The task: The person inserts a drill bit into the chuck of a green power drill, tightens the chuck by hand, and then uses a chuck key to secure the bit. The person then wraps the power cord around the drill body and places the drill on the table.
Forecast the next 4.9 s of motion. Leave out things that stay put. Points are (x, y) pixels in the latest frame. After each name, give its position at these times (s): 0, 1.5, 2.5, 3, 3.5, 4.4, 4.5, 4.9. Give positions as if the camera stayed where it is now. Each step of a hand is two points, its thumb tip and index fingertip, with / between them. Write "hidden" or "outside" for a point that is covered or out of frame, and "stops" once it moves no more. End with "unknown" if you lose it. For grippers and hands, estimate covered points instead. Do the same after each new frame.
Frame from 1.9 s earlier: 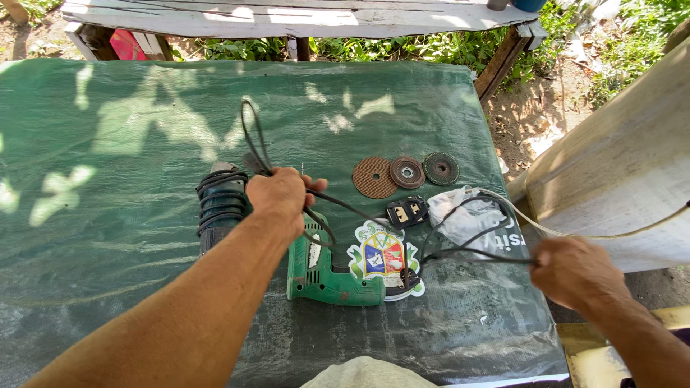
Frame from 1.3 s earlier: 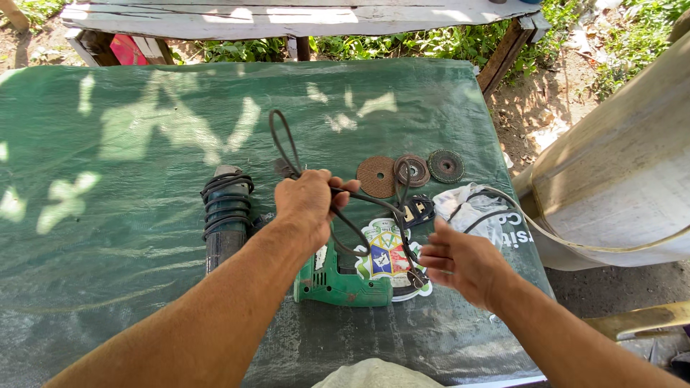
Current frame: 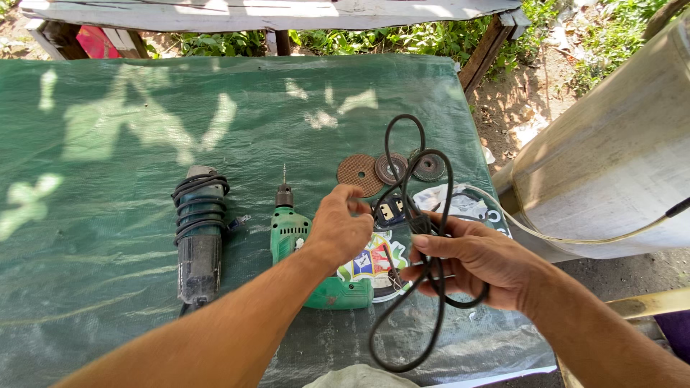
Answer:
black power cord with plug: (423, 232) (421, 218) (411, 208) (422, 215) (458, 177) (446, 240) (444, 246) (437, 264)
left hand: (365, 219)/(360, 194) (444, 225)/(436, 169) (396, 179)/(407, 182) (393, 198)/(392, 210) (364, 183)/(358, 201) (377, 201)/(387, 195) (369, 197)/(384, 182) (395, 177)/(418, 179)
right hand: (417, 230)/(409, 226) (425, 231)/(416, 228) (479, 215)/(480, 223) (482, 208)/(479, 218) (606, 303)/(595, 308) (617, 277)/(623, 284) (619, 291)/(644, 298) (501, 201)/(505, 197)

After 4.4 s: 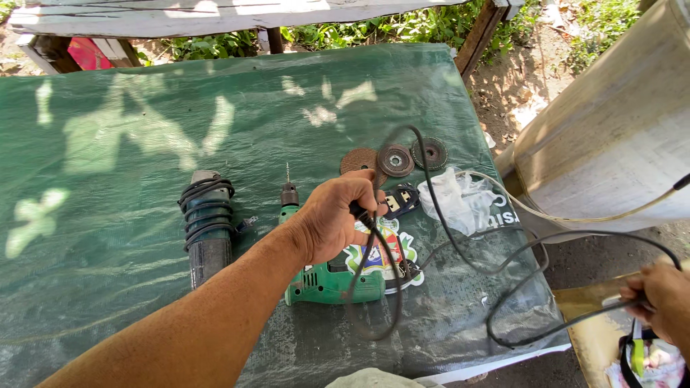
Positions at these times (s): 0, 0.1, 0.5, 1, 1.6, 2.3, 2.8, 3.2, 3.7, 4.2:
black power cord with plug: (447, 232) (446, 237) (438, 259) (421, 264) (472, 286) (453, 276) stops
left hand: (374, 198)/(384, 191) (365, 195)/(380, 178) (390, 173)/(414, 173) (337, 141)/(382, 172) (451, 280)/(431, 285) (347, 260)/(331, 237) (331, 270)/(289, 227) stops
right hand: (621, 257)/(629, 263) (625, 270)/(650, 276) (500, 189)/(504, 185) (397, 213)/(378, 230) (442, 217)/(447, 217) (415, 206)/(416, 198) (411, 205)/(411, 198) stops

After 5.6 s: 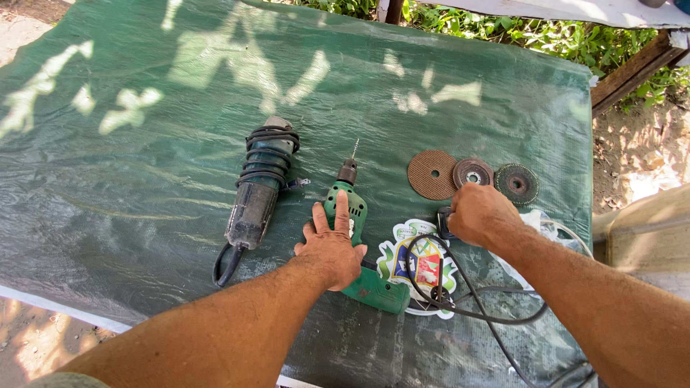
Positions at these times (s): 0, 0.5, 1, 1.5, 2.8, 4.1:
black power cord with plug: (481, 310) (496, 319) stops
left hand: (363, 249)/(337, 191) (363, 251)/(335, 189) (366, 238)/(325, 204) (361, 234)/(325, 207) (364, 228)/(327, 207) (363, 218)/(326, 196)
right hand: (457, 221)/(455, 220) (357, 305)/(380, 247) (324, 301)/(364, 264) (318, 294)/(360, 266) (321, 294)/(362, 254) (324, 295)/(365, 251)

